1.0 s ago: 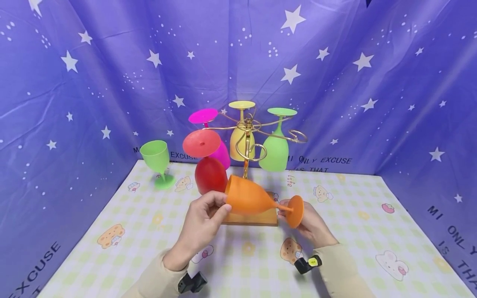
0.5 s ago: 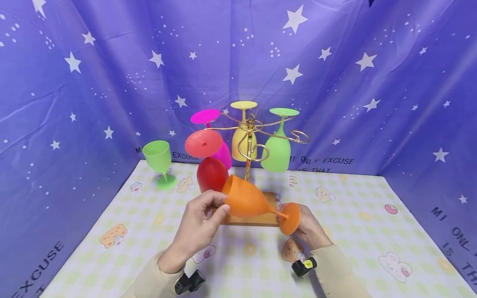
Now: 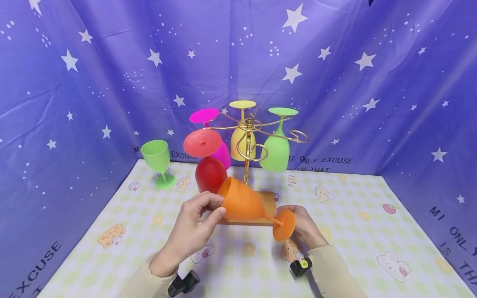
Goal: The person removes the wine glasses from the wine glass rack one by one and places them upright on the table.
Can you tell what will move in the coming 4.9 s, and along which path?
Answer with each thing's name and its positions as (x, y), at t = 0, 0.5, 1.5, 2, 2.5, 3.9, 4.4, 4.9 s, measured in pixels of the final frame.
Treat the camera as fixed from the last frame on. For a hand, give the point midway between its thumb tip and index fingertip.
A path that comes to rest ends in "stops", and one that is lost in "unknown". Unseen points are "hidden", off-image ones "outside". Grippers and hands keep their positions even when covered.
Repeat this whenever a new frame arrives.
orange plastic wine glass: (252, 207) (246, 217) (216, 223) (201, 219) (186, 201) (182, 168) stops
left hand: (232, 209) (230, 219) (208, 225) (196, 220) (182, 201) (180, 165) (185, 161) (188, 162)

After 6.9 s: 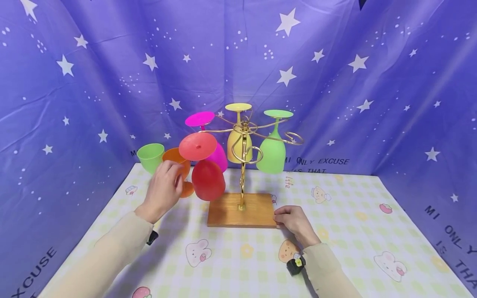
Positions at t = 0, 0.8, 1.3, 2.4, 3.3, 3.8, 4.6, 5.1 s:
left hand: (187, 173) (203, 204) (210, 208) (216, 215) stops

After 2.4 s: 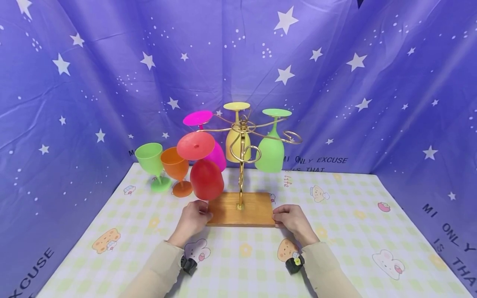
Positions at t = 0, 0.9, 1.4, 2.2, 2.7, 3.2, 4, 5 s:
right hand: (280, 216) (280, 217) (279, 216) (280, 215) (287, 193) (299, 147) (294, 110) (295, 112)

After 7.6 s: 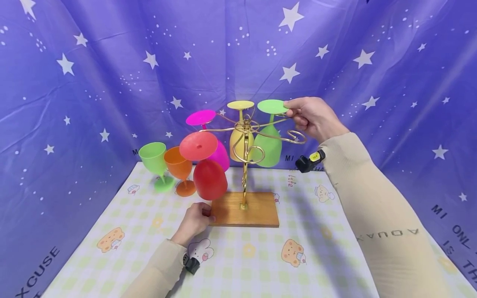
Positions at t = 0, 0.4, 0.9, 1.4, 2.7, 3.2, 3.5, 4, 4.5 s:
green plastic wine glass: (268, 139) (268, 137) (268, 135) (268, 136) (283, 137) (288, 139) (290, 137) (294, 145) (294, 154)
right hand: (289, 104) (288, 102) (287, 100) (288, 100) (310, 109) (319, 113) (322, 115) (325, 124) (328, 139)

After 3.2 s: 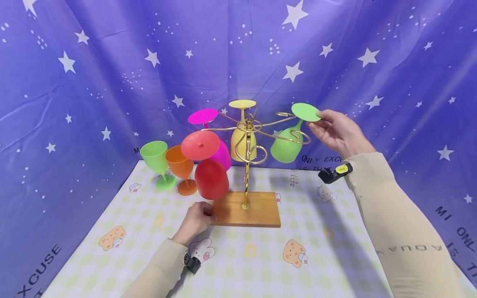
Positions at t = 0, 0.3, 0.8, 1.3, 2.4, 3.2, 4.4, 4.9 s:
green plastic wine glass: (291, 138) (293, 137) (297, 145) (297, 154) (294, 177) (280, 192) (265, 203) (261, 206)
left hand: (219, 216) (219, 217) (220, 216) (220, 216) (220, 216) (220, 218) (242, 211) (239, 208)
right hand: (322, 112) (326, 115) (328, 124) (331, 139) (332, 167) (320, 182) (308, 193) (304, 196)

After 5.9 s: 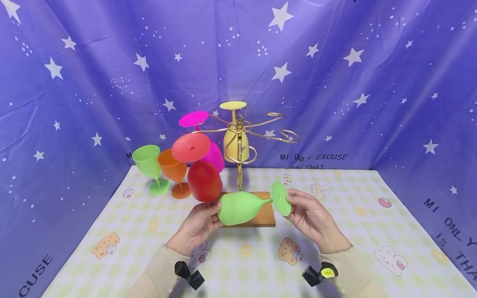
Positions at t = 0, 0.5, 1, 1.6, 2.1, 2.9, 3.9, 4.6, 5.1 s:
green plastic wine glass: (249, 206) (244, 204) (243, 213) (247, 228) (251, 235) (232, 240) (176, 217) (154, 190) (151, 183)
left hand: (229, 203) (224, 199) (227, 205) (233, 217) (239, 224) (222, 231) (176, 215) (155, 187) (152, 181)
right hand: (291, 195) (291, 194) (285, 199) (280, 205) (282, 208) (279, 212) stops

